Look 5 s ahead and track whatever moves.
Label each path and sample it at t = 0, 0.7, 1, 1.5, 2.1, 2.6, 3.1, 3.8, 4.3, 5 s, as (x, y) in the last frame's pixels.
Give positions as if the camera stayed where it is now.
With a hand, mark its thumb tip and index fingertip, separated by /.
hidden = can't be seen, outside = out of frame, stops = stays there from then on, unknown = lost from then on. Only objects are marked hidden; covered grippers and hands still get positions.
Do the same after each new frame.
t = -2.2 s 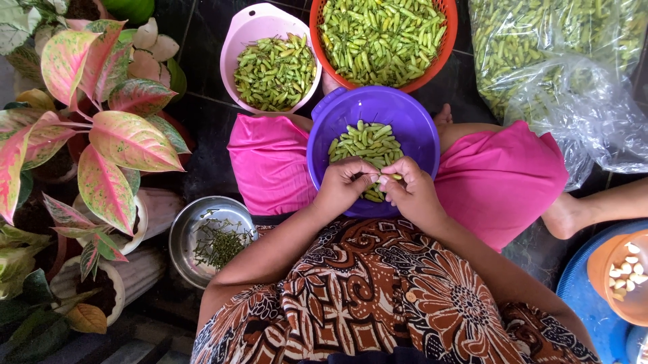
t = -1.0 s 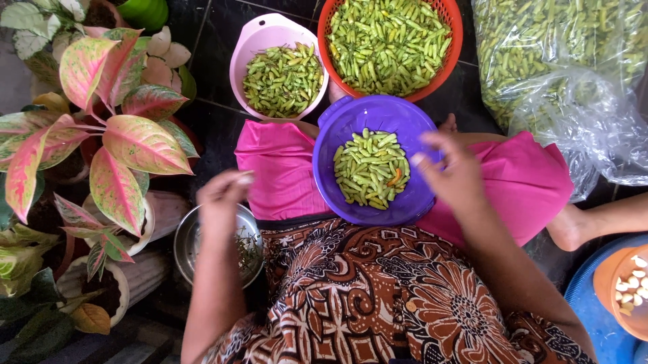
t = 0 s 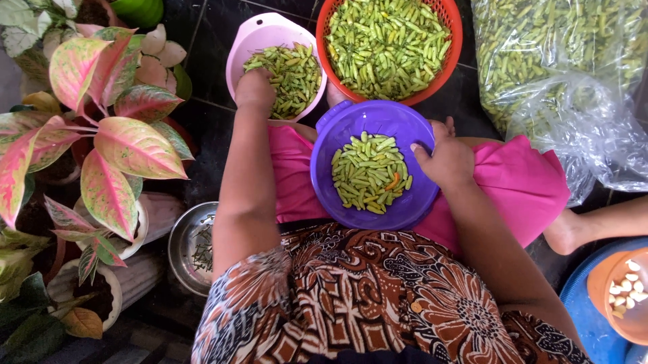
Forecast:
small bunch of green chilies: hidden (254, 64) (258, 76) (369, 175) (373, 166) (374, 172) (371, 182) (387, 185) hidden hidden
left hand: (270, 84)/(270, 75) (272, 77)/(263, 74) (249, 73)/(261, 76) (360, 166)/(367, 159) (358, 161)/(364, 159) (371, 176)/(369, 163) (374, 185)/(375, 174) (275, 175)/(275, 174) (235, 158)/(232, 154) (271, 52)/(264, 37)
right hand: (416, 148)/(431, 128) (415, 150)/(431, 130) (414, 146)/(429, 115) (374, 171)/(370, 161) (376, 182)/(379, 176) (377, 183)/(382, 179) (381, 179)/(382, 183) (376, 186)/(378, 179) (490, 174)/(495, 167) (480, 173)/(485, 172)

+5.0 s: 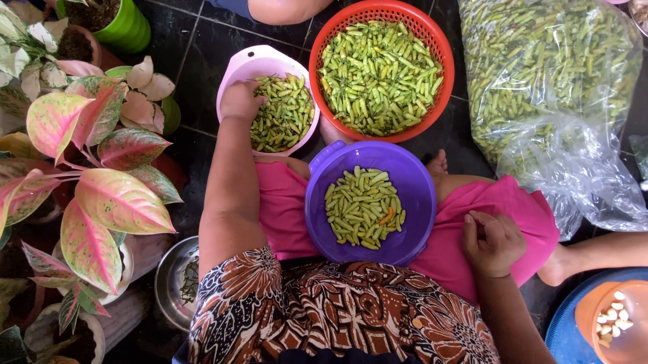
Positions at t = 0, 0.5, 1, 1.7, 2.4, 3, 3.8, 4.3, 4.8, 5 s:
small bunch of green chilies: hidden (251, 102) (319, 156) (375, 209) (375, 218) (365, 212) (364, 207) (362, 203) stops
left hand: (264, 98)/(258, 84) (247, 85)/(249, 93) (307, 138)/(311, 140) (361, 198)/(369, 199) (365, 210)/(363, 210) (362, 210)/(363, 212) (360, 206)/(361, 212) (354, 202)/(356, 207) (361, 206)/(361, 209) (361, 208)/(361, 212)
right hand: (468, 216)/(473, 215) (465, 213)/(468, 214) (421, 218)/(426, 200) (380, 200)/(369, 191) (387, 198)/(368, 198) (378, 205)/(370, 206) (377, 204)/(373, 206) (373, 209)/(372, 203) (378, 213)/(376, 203) (376, 207)/(375, 199)

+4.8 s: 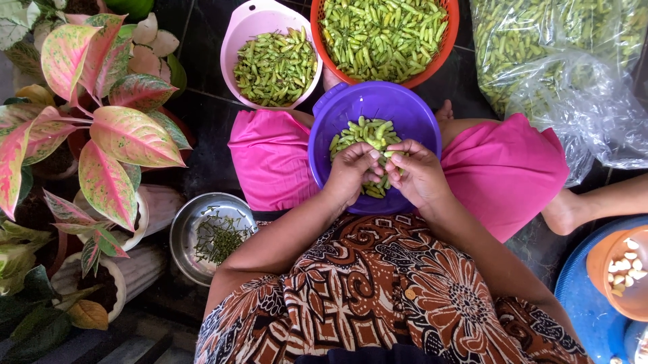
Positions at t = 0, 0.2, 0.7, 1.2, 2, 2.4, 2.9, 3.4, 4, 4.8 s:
small bunch of green chilies: (382, 150) (383, 147) (382, 146) (381, 145) (384, 148) (384, 152) (384, 151) (386, 153) (385, 147) (397, 165)
left hand: (377, 151)/(378, 154) (377, 153)/(378, 157) (374, 152)/(374, 155) (374, 153)/(374, 157) (379, 157)/(378, 156) (381, 160)/(382, 157) (379, 159)/(380, 157) (379, 161)/(382, 160) (376, 157)/(377, 156) (388, 169)/(393, 167)
right hand: (396, 157)/(393, 147) (393, 152)/(393, 144) (380, 162)/(393, 135) (393, 156)/(394, 157) (393, 157)/(393, 153) (392, 166)/(396, 162) (395, 163)/(398, 158) (391, 169)/(395, 163) (391, 155)/(394, 148) (401, 146)/(401, 150)

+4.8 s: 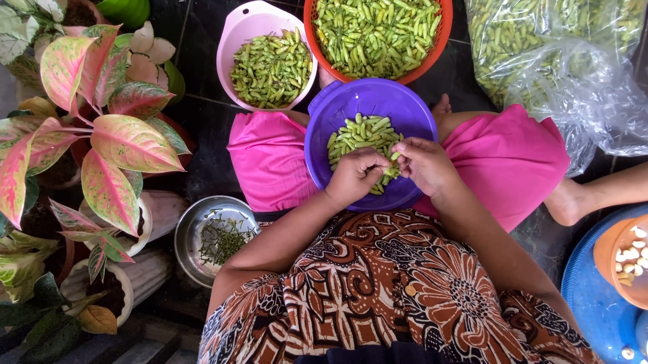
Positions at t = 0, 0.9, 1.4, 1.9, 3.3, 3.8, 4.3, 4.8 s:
small bunch of green chilies: (392, 164) (409, 142) hidden hidden hidden hidden hidden hidden
small bunch of green chilies: hidden hidden hidden hidden hidden hidden (253, 32) (325, 98)
left hand: (384, 168)/(388, 166) (349, 154)/(352, 144) (212, 240)/(213, 242) (266, 117)/(258, 104) (279, 52)/(281, 39) (282, 48)/(282, 42) (252, 38)/(255, 36) (325, 97)/(322, 94)
right hand: (396, 144)/(396, 149) (398, 144)/(400, 137) (442, 152)/(442, 141) (473, 162)/(472, 156) (470, 154)/(471, 151) (470, 155)/(472, 152) (469, 158)/(470, 154) (418, 158)/(421, 137)

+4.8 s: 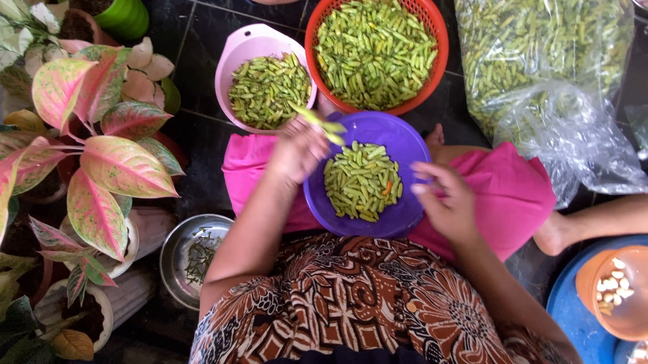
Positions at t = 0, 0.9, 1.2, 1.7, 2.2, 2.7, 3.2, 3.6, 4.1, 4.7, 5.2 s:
small bunch of green chilies: (321, 124) (355, 172) (355, 169) (359, 165) (356, 166) (369, 180) hidden hidden hidden hidden hidden
left hand: (322, 123)/(318, 120) (357, 173)/(359, 176) (353, 168)/(357, 174) (352, 166)/(352, 174) (361, 173)/(362, 174) (361, 192)/(364, 194) (192, 243)/(197, 235) (253, 115)/(252, 112) (262, 89)/(264, 71) (268, 75)/(267, 72) (266, 79)/(257, 86)
right hand: (413, 186)/(416, 165) (367, 178)/(368, 175) (373, 174)/(368, 169) (375, 174)/(377, 163) (374, 165)/(370, 165) (368, 174)/(367, 174) (380, 183)/(379, 172) (421, 178)/(417, 172) (476, 190)/(477, 186) (473, 184)/(476, 183) (452, 175)/(454, 171)

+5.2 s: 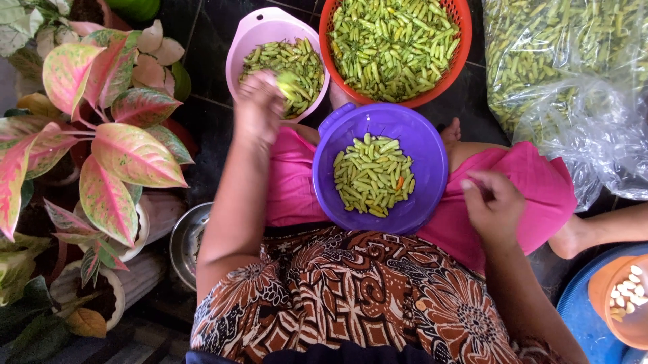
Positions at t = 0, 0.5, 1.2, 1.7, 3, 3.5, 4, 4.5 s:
small bunch of green chilies: (286, 85) (356, 186) (362, 190) (361, 188) (366, 196) (360, 185) (367, 185) (373, 178)
left hand: (276, 79)/(268, 86) (345, 175)/(347, 174) (355, 179)/(352, 176) (355, 182)/(353, 175) (360, 186)/(359, 184) (352, 173)/(350, 173) stops
right hand: (466, 182)/(469, 178) (359, 173)/(359, 152) (373, 171)/(367, 163) (369, 177)/(364, 172) (370, 174)/(370, 177) (369, 178)/(365, 173) (375, 175)/(370, 174) (384, 164)/(387, 161)

